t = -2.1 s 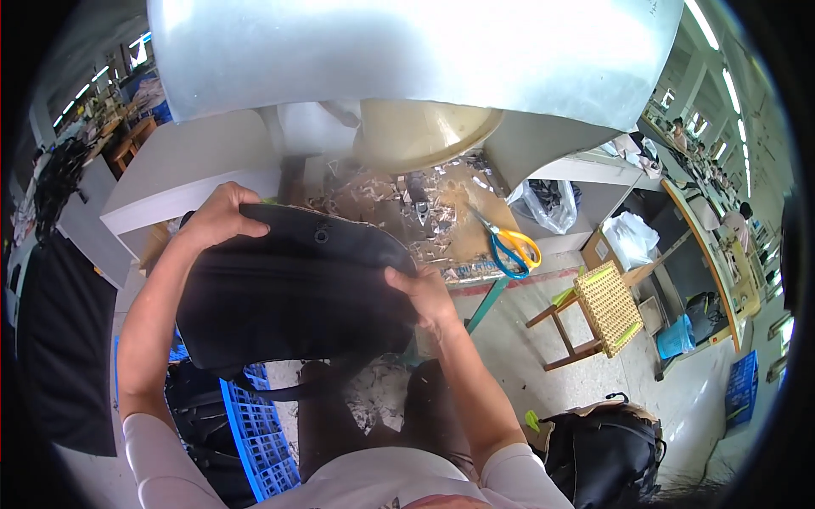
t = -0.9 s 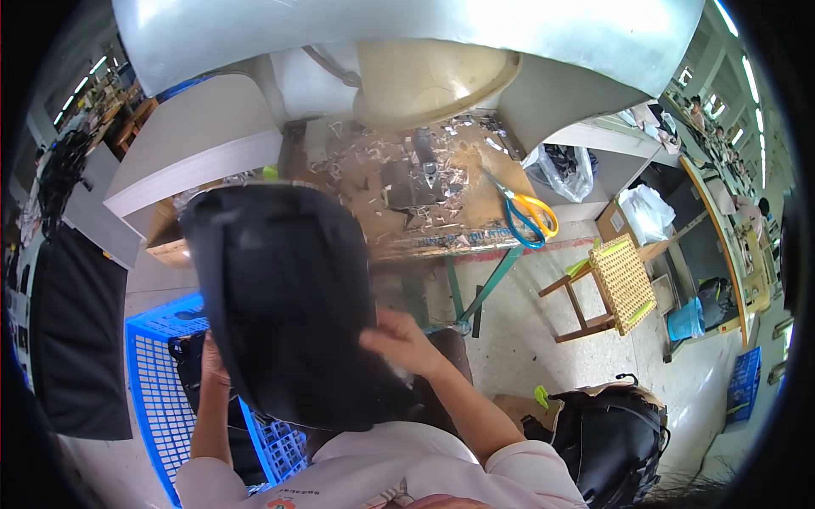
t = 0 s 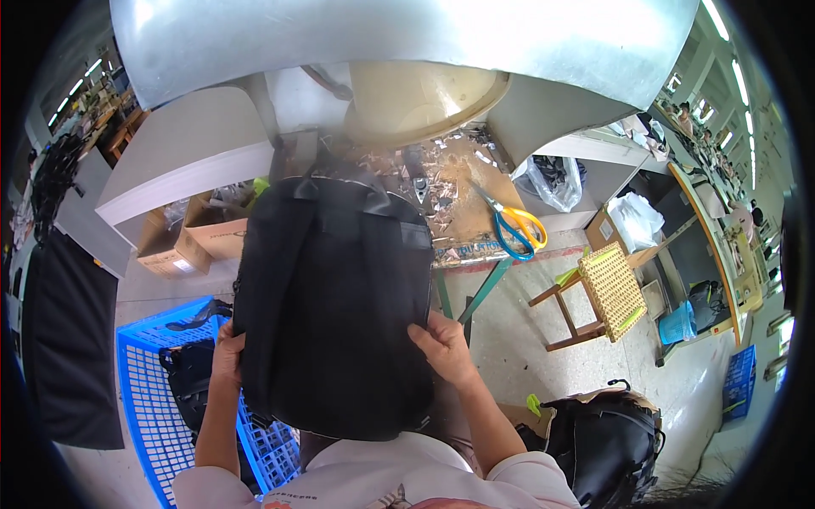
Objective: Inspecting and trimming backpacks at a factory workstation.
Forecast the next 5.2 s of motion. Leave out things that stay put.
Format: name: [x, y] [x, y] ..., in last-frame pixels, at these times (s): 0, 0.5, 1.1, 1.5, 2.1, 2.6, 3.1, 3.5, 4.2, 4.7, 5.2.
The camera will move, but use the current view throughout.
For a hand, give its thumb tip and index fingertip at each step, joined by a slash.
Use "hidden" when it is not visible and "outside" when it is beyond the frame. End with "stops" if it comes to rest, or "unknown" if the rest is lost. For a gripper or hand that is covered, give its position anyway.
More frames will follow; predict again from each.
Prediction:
black backpack with beige lining: [336, 305] [247, 349] [309, 363] [329, 296] [359, 260] [372, 285] [216, 388] [224, 334] [311, 245] [320, 250] [321, 257]
left hand: [253, 335]/[251, 318] [234, 412]/[211, 385] [220, 301]/[219, 264] [280, 217]/[274, 202] [325, 182]/[318, 169] [334, 227]/[323, 196] [168, 387]/[160, 345] [163, 380]/[169, 355] [214, 288]/[225, 263] [230, 297]/[243, 272] [231, 305]/[243, 278]
right hand: [411, 328]/[406, 323] [310, 477]/[282, 411] [439, 376]/[422, 310] [423, 352]/[439, 289] [463, 308]/[462, 277] [480, 337]/[475, 309] [317, 346]/[328, 278] [346, 396]/[362, 361] [428, 260]/[427, 251] [441, 268]/[445, 263] [447, 269]/[448, 259]

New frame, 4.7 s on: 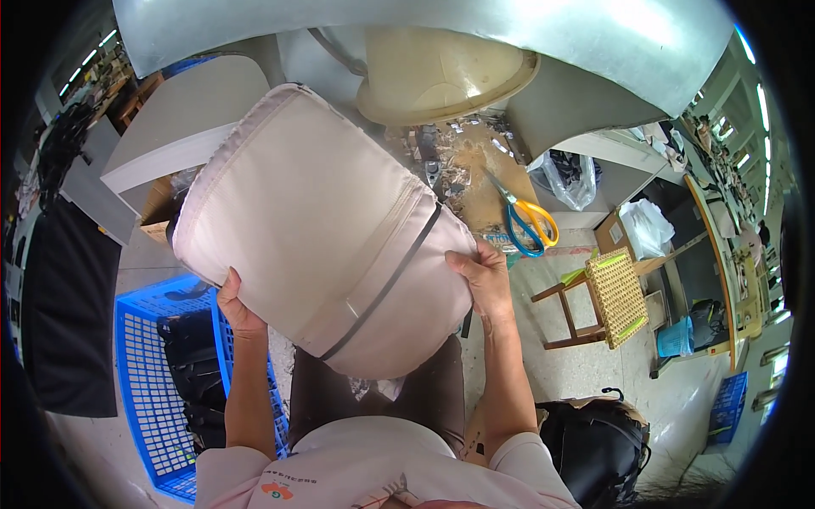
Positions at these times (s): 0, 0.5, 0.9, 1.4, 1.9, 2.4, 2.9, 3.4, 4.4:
black backpack with beige lining: [325, 229] [325, 236] [332, 242] [327, 260] [311, 301] [372, 310] [375, 314] [356, 313] [261, 377]
left hand: [229, 271]/[244, 246] [229, 280]/[243, 253] [245, 286]/[258, 258] [251, 306]/[262, 277] [238, 333]/[254, 305] [298, 332]/[310, 303] [311, 336]/[317, 304] [276, 355]/[293, 321] [219, 365]/[225, 349]
right hand: [449, 257]/[453, 252] [454, 259]/[456, 248] [464, 270]/[467, 250] [467, 290]/[470, 278] [451, 335]/[453, 332] [493, 368]/[492, 353] [494, 366]/[494, 360] [486, 376]/[495, 376] [360, 431]/[346, 421]

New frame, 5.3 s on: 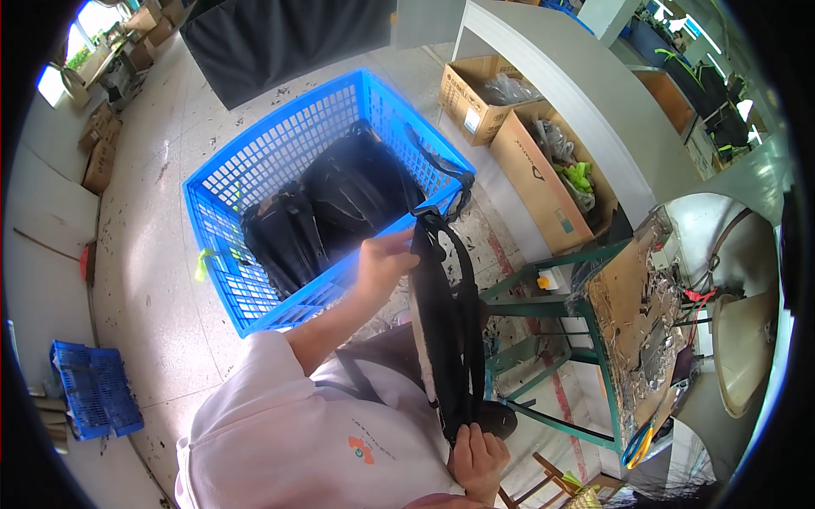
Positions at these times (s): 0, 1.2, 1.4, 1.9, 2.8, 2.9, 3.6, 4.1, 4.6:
black backpack with beige lining: [446, 331] [343, 245] [255, 169] hidden hidden hidden hidden [371, 282] [371, 282]
black backpack with beige lining: hidden hidden hidden outside outside outside outside [556, 355] [612, 296]
left hand: [412, 260]/[416, 230] [261, 207]/[273, 176] [231, 167]/[243, 152] [460, 295]/[473, 282] [505, 391]/[516, 394] [510, 418]/[521, 422] [506, 466]/[542, 471] [536, 297]/[548, 281] [656, 254]/[665, 240]
right hand: [466, 436]/[467, 427] [454, 403]/[470, 386] [480, 397]/[509, 379] outside unknown

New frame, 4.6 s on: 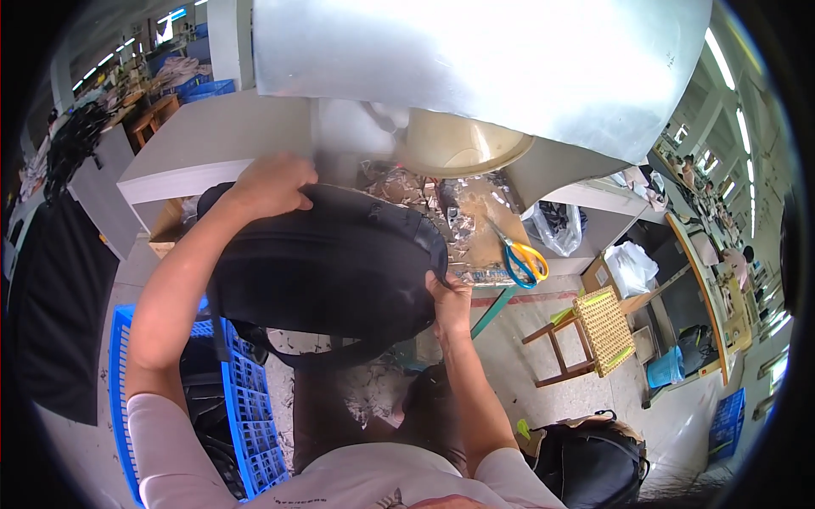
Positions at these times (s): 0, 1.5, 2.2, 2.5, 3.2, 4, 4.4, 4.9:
black backpack with beige lining: [325, 265] [344, 306] [363, 291] [314, 327] [229, 317] [378, 288] [392, 286] [394, 300]
left hand: [307, 207]/[303, 190] [271, 296]/[276, 292] [294, 278]/[298, 271] [243, 365]/[242, 311] [242, 329]/[204, 311] [293, 238]/[290, 226] [312, 230]/[307, 219] [321, 249]/[317, 237]
right hand: [427, 274]/[425, 269] [410, 303]/[401, 311] [434, 297]/[430, 316] [392, 324]/[391, 327] [300, 399]/[307, 342] [464, 307]/[458, 296] [476, 299]/[468, 292] [484, 323]/[478, 316]

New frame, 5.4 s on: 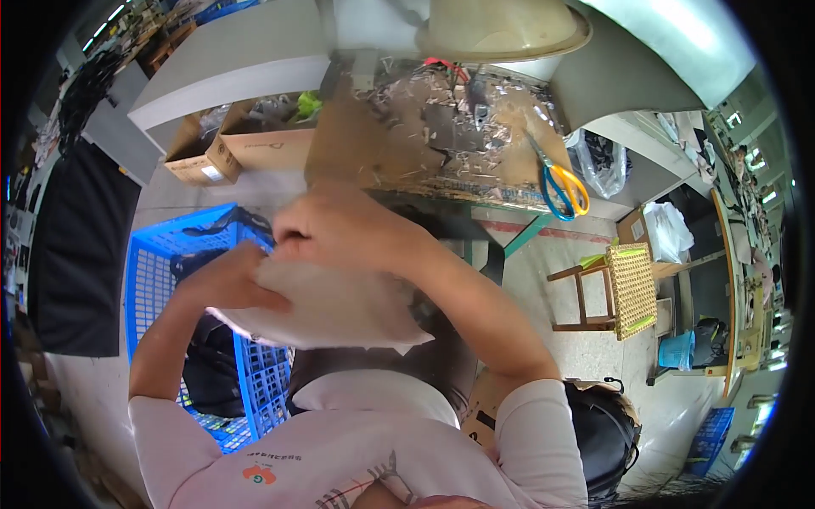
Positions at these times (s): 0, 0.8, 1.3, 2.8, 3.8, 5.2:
black backpack with beige lining: [337, 305] [295, 206] [363, 174] [374, 207] [162, 289] hidden
black backpack with beige lining: [599, 439] [599, 439] [599, 439] [599, 439] [599, 439] [598, 460]
left hand: [274, 316]/[275, 274] [183, 218]/[204, 197] [266, 198]/[283, 181] [303, 244]/[319, 228] [182, 322]/[183, 314] [362, 314]/[366, 306]
right hand: [302, 269]/[299, 241] [399, 294]/[398, 283] [469, 194]/[470, 188] [498, 239]/[504, 237] [439, 361]/[437, 340] [575, 476]/[566, 481]

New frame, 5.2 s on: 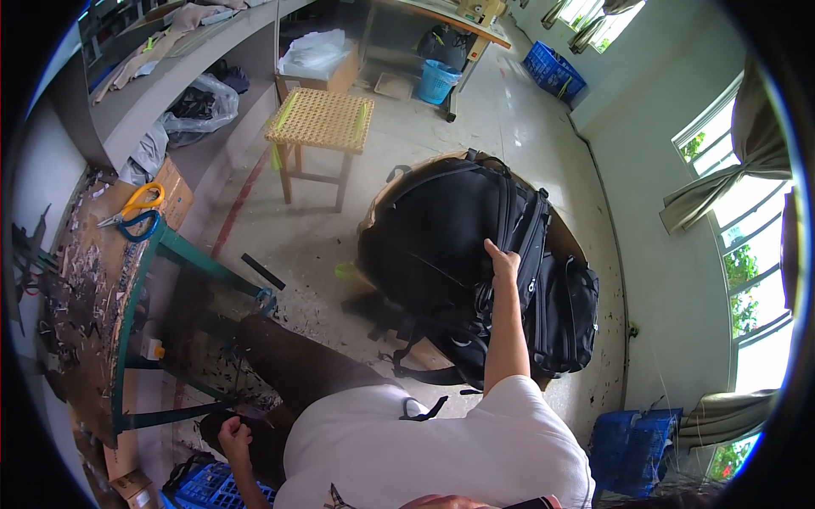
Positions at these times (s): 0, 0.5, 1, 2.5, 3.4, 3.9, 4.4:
black backpack with beige lining: [446, 242] [419, 247] [167, 480] [127, 454] [78, 445] [69, 418] outside
left hand: [242, 427]/[238, 420] [232, 350]/[218, 326] [180, 397]/[156, 359] [169, 500]/[150, 483] unknown
right hand: [487, 241]/[492, 250] [492, 310]/[491, 278] [396, 363]/[346, 349] [177, 426]/[164, 415] [100, 379]/[97, 371] [103, 353]/[101, 343] [170, 508]/[123, 484]

